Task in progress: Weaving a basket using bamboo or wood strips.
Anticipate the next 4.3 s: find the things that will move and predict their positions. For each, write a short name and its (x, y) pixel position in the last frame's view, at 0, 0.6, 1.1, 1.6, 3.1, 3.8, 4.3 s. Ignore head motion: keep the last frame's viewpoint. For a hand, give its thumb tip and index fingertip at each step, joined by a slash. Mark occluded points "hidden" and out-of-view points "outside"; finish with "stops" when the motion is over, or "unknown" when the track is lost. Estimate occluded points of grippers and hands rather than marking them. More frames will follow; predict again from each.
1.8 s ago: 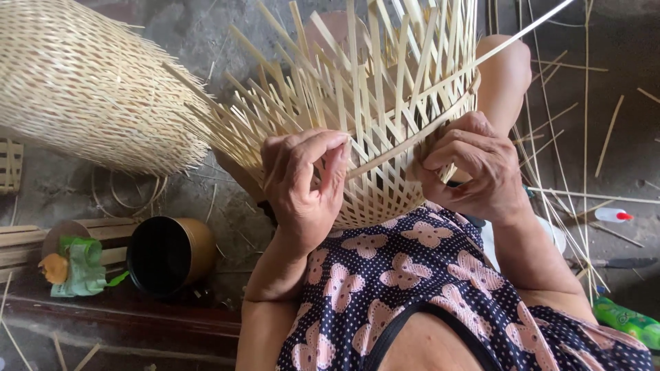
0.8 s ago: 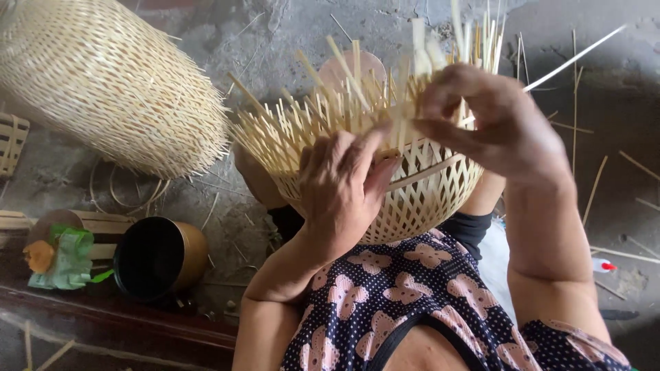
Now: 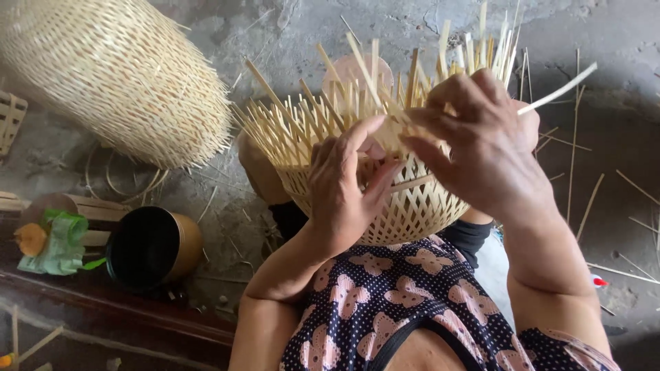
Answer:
long thin bamboo strip: (524, 109) (521, 111) (516, 118) (512, 122) (516, 121) (536, 164) (532, 173)
left hand: (403, 162)/(375, 116) (404, 170)/(368, 121) (393, 183)/(353, 143) (393, 179)/(354, 147) (359, 167)/(353, 160) (390, 173)/(386, 160) (390, 173)/(385, 164)
right hand: (402, 146)/(407, 120) (401, 157)/(408, 136) (381, 160)/(388, 140) (382, 160)/(383, 141) (497, 124)/(505, 111) (426, 143)/(445, 115) (408, 146)/(431, 140)

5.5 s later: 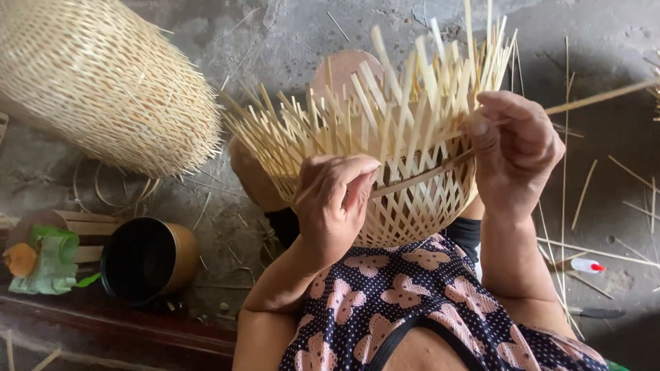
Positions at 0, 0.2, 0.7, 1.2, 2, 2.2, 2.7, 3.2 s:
long thin bamboo strip: (547, 111) (550, 112) (541, 101) (530, 106) (533, 105) (520, 105) (506, 113) (504, 112)
right hand: (477, 119)/(484, 103) (472, 121)/(483, 115) (420, 132)/(422, 120) (406, 142)/(415, 118) (391, 138)/(409, 126) (393, 139)/(404, 127) (434, 180)/(446, 147) (406, 211)/(410, 148)

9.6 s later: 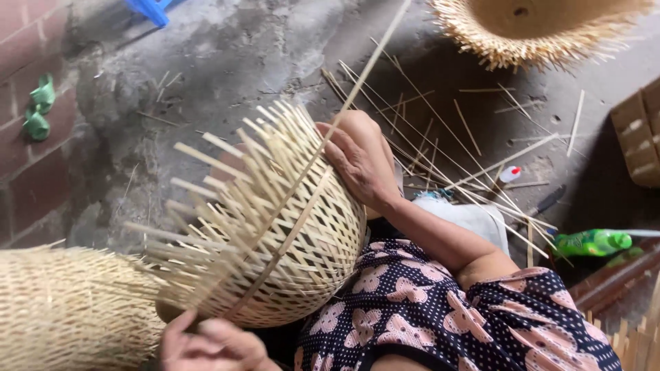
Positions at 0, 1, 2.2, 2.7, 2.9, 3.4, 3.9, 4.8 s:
half-woven bamboo basket: (268, 225) (280, 214) (251, 222) (262, 217) (255, 219) (248, 226) (242, 233) (237, 240)
long thin bamboo strip: (330, 134) (369, 123) (339, 139) (356, 142) (359, 160) (361, 184) (356, 194) (320, 196)
left hand: (213, 317)/(188, 323) (273, 273)/(187, 289) (279, 236)/(256, 226) (275, 233)/(257, 229) (274, 235)/(258, 231) (272, 235)/(256, 233) (272, 238)/(251, 238) (265, 236)/(219, 231)
right hand: (328, 145)/(316, 129) (312, 179)/(310, 187) (316, 167)/(313, 161) (288, 189)/(280, 172) (285, 193)/(290, 180) (281, 206)/(265, 180) (265, 217)/(257, 201) (264, 210)/(255, 195)

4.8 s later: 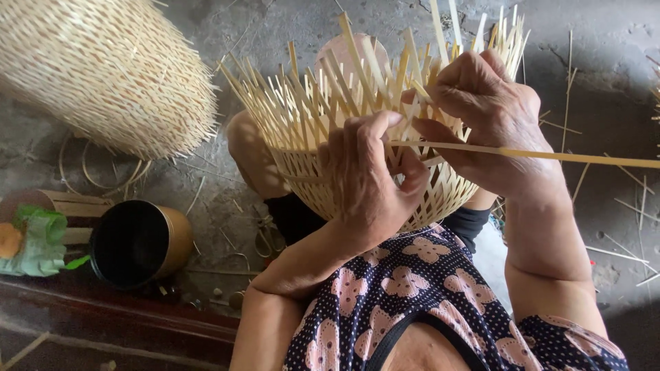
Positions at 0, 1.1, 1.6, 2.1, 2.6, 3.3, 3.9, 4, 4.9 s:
half-woven bamboo basket: (379, 136) (389, 140) (380, 138) (367, 137) (373, 136) (397, 132) (412, 130) (411, 129) (395, 135)
long thin bamboo strip: (526, 154) (538, 155) (522, 137) (503, 121) (517, 123) (544, 118) (567, 113) (569, 111) (544, 179)
left hand: (406, 152)/(394, 114) (408, 161)/(390, 143) (407, 177)/(383, 147) (351, 166)/(350, 148) (370, 163)/(370, 143) (387, 161)/(389, 142) (396, 160)/(403, 143) (394, 160)/(405, 139) (405, 160)/(400, 146)
right hand: (419, 128)/(430, 108) (397, 141)/(431, 124) (420, 124)/(429, 114) (429, 118)/(422, 81) (425, 124)/(421, 108) (548, 81)/(570, 60) (504, 130)/(500, 130) (508, 136)/(507, 132) (413, 146)/(421, 99)

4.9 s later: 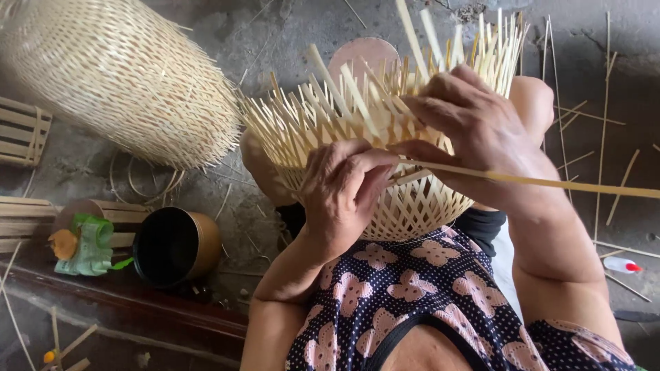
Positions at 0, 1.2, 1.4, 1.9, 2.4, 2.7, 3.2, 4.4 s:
half-woven bamboo basket: (382, 142) (369, 151) (364, 152) (369, 149) (368, 148) (369, 147) (385, 160) (377, 150)
long thin bamboo strip: (531, 180) (497, 247) (417, 193) (500, 34) (440, 106) (437, 105) hidden (440, 135)
left hand: (394, 166)/(386, 152) (378, 168)/(369, 159) (378, 166)/(371, 154) (365, 151)/(373, 134) (359, 149)/(367, 133) (373, 156)/(372, 139) (385, 157)/(366, 155) (284, 152)/(282, 144)
right hand: (399, 152)/(404, 107) (396, 150)/(405, 146) (388, 179)/(389, 162) (436, 123)/(427, 98) (434, 125)/(438, 105) (450, 107)/(450, 99) (383, 95)/(383, 53) (438, 133)/(456, 124)

